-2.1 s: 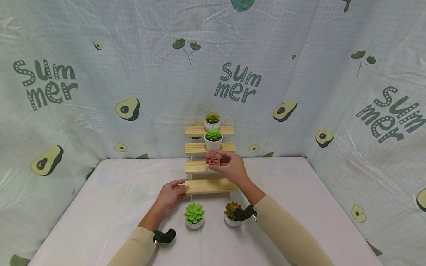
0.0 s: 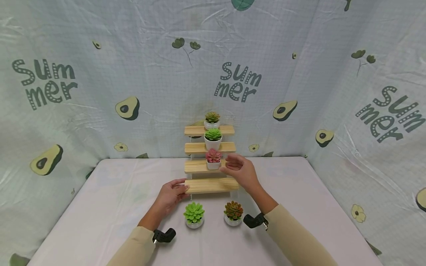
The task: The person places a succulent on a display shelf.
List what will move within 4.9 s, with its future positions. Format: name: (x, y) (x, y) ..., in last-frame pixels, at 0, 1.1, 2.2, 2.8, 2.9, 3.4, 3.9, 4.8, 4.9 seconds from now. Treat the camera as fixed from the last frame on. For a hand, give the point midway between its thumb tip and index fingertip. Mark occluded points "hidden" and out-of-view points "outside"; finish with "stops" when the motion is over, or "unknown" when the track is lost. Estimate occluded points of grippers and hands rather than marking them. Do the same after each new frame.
reddish-brown succulent in round white pot: (233, 214) (233, 214) (233, 212) (233, 213) (233, 213) (233, 212) (231, 210) (217, 200) (216, 198)
right hand: (221, 163) (225, 207) (227, 212) (226, 213) (226, 213) (227, 212) (225, 210) (213, 199) (212, 198)

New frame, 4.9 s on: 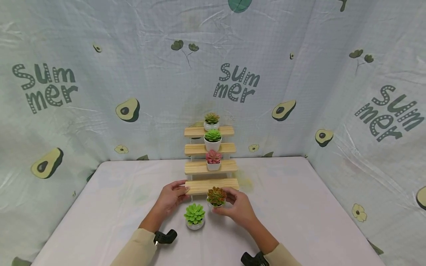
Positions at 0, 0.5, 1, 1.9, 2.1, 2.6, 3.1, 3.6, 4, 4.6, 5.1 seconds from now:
reddish-brown succulent in round white pot: (216, 199) (211, 193) (207, 188) (199, 182) stops
right hand: (212, 199) (207, 194) (203, 187) (198, 182) (197, 181) (195, 181) (195, 181) (200, 185) (203, 194) (197, 211) (191, 218)

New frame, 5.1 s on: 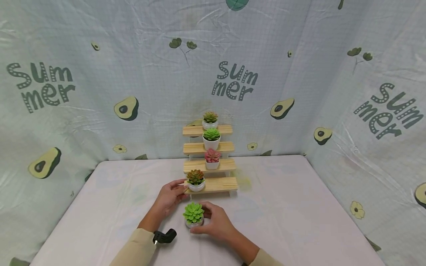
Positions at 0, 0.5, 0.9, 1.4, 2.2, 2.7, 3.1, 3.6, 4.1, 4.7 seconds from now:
light green succulent in round white pot: (194, 215) (196, 215) (203, 212) (209, 209) (215, 203) (218, 196) (222, 191) (225, 184) (227, 181) hidden
right hand: (190, 216) (190, 216) (198, 214) (204, 210) (209, 202) (214, 196) (217, 191) (222, 185) (223, 181) unknown

